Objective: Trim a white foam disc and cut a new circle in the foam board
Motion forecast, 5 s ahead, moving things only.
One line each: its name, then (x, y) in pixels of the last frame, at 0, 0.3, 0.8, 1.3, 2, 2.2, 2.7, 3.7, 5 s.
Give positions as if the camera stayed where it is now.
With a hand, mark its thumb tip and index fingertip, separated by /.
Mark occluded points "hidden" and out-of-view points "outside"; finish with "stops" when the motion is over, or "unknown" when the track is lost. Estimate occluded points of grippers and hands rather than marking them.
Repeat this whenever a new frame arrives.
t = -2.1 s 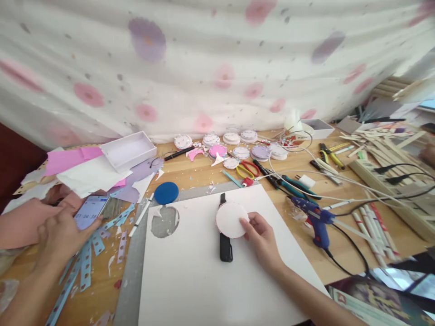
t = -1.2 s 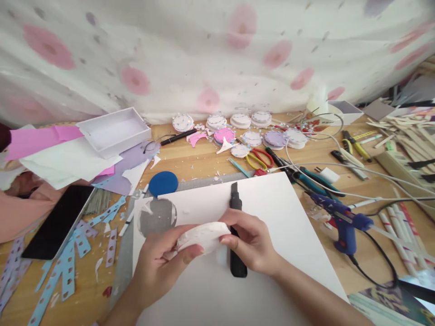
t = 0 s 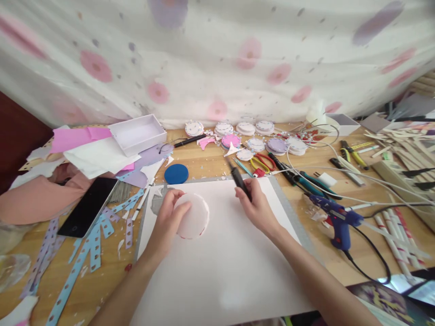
white foam disc: (191, 216) (207, 212) (199, 212) (197, 210) (196, 211) (197, 213) (198, 213) (200, 216) (199, 206)
black utility knife: (241, 186) (228, 198) (241, 193) (236, 195) (226, 217) (225, 220) (225, 222) (227, 221) (241, 196)
left hand: (187, 199)/(187, 198) (208, 207)/(207, 190) (205, 221)/(203, 190) (203, 215)/(200, 189) (201, 220)/(201, 190) (202, 223)/(203, 192) (200, 224)/(204, 194) (204, 226)/(208, 196) (198, 202)/(196, 187)
right hand: (233, 190)/(237, 192) (215, 206)/(222, 204) (235, 198)/(231, 191) (233, 204)/(230, 195) (221, 224)/(225, 214) (220, 226)/(223, 216) (220, 227)/(224, 217) (221, 227)/(224, 215) (234, 199)/(239, 196)

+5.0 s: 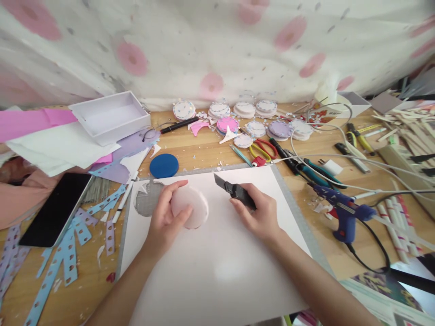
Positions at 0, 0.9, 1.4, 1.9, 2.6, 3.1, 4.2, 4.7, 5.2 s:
white foam disc: (190, 207) (201, 205) (197, 218) (194, 222) (194, 220) (194, 219) hidden (193, 219) (193, 222)
black utility knife: (240, 193) (237, 198) (226, 217) (211, 235) (212, 229) (213, 225) (232, 208) (221, 223) (213, 231)
left hand: (187, 203)/(185, 184) (198, 208)/(186, 201) (206, 228)/(209, 195) (205, 236)/(209, 204) (204, 229)/(209, 202) (204, 229)/(208, 202) unknown
right hand: (232, 197)/(237, 193) (235, 202)/(229, 189) (224, 215)/(218, 201) (204, 248)/(211, 224) (205, 241)/(212, 218) (205, 236)/(214, 217) (222, 213)/(230, 204) (213, 235)/(219, 214) (206, 243)/(212, 219)

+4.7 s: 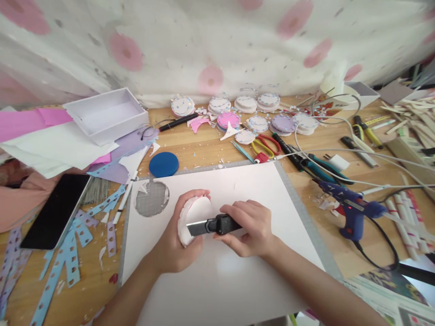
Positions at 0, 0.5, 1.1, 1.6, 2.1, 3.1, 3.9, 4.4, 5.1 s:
white foam disc: (194, 220) (195, 223) (195, 224) (195, 224) (195, 222) (194, 224) (196, 229) (189, 231) (199, 218)
black utility knife: (224, 224) (215, 232) (213, 232) (213, 233) (212, 232) (214, 228) (214, 231) (222, 224) (221, 223)
left hand: (205, 239)/(204, 195) (207, 241)/(206, 203) (209, 242)/(207, 205) (209, 241)/(206, 205) (208, 241)/(206, 204) (203, 245)/(205, 205) (206, 251)/(208, 209) (203, 253)/(203, 209) (208, 228)/(207, 194)
right hand: (215, 236)/(222, 214) (208, 245)/(214, 219) (207, 247)/(212, 219) (207, 250)/(213, 221) (205, 247)/(211, 220) (207, 242)/(215, 219) (209, 245)/(215, 221) (211, 238)/(219, 218) (211, 236)/(219, 215)

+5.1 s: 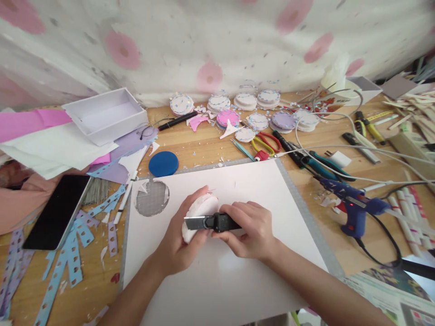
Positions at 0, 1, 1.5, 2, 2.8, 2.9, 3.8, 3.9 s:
white foam disc: (200, 217) (202, 232) (196, 221) (197, 222) (196, 224) stops
black utility knife: (222, 222) (224, 223) (218, 231) (214, 233) (216, 231) (217, 231) (223, 223) (219, 225)
left hand: (208, 227)/(207, 193) (214, 254)/(211, 192) (210, 243)/(208, 192) (210, 240)/(212, 205) (201, 248)/(211, 206) stops
right hand: (212, 235)/(220, 214) (215, 239)/(217, 210) (212, 245)/(217, 220) (208, 247)/(214, 220) (210, 244)/(216, 219) (211, 244)/(217, 219) (212, 236)/(219, 216) (212, 237)/(218, 216)

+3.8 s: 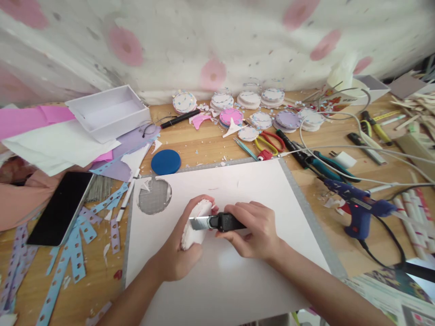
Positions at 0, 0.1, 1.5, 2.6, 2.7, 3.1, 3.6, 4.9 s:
black utility knife: (226, 222) (222, 224) (255, 186) (211, 231) (210, 233) (209, 230) (216, 222) (215, 227)
left hand: (201, 246)/(213, 204) (202, 248)/(214, 205) (215, 237)/(208, 195) (207, 233)/(207, 201) (208, 235)/(208, 202) (205, 239)/(208, 208) (198, 243)/(206, 209) (208, 230)/(208, 200)
right hand: (214, 235)/(222, 215) (215, 236)/(221, 215) (231, 186)/(235, 196) (205, 252)/(213, 223) (203, 253)/(212, 222) (203, 251)/(214, 220) (206, 242)/(218, 217) (207, 245)/(218, 219)

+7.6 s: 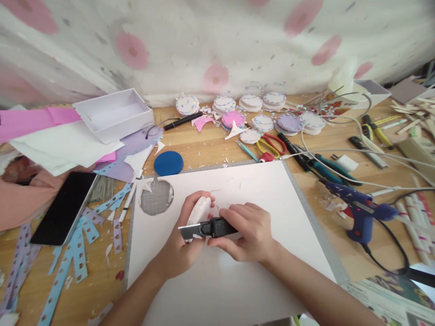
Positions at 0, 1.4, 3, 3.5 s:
white foam disc: (198, 218) (199, 221) (215, 203) (214, 205)
black utility knife: (217, 227) (217, 226) (249, 201) (248, 200)
right hand: (209, 245)/(219, 219) (207, 244)/(219, 217) (230, 206)/(236, 196) (229, 206)/(235, 198)

